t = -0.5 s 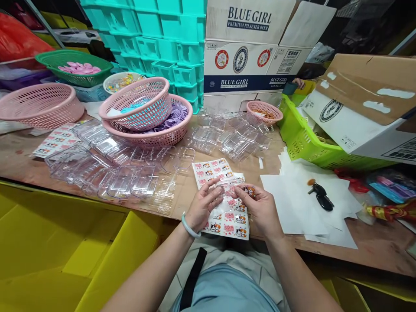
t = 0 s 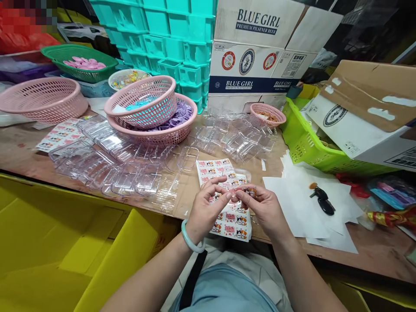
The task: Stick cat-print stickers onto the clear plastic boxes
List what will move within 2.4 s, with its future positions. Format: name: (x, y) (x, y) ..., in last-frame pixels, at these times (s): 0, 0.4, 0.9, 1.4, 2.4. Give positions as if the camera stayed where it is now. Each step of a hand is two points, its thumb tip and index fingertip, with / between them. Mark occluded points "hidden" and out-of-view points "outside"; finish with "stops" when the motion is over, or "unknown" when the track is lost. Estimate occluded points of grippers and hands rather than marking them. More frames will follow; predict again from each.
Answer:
left hand: (230, 196)/(230, 198) (230, 191)/(229, 193) (229, 179)/(228, 169) (228, 200)/(230, 181) (227, 209)/(230, 185)
right hand: (238, 192)/(236, 192) (240, 191)/(240, 184) (249, 177)/(248, 178) (241, 187)/(240, 193) (232, 192)/(236, 201)

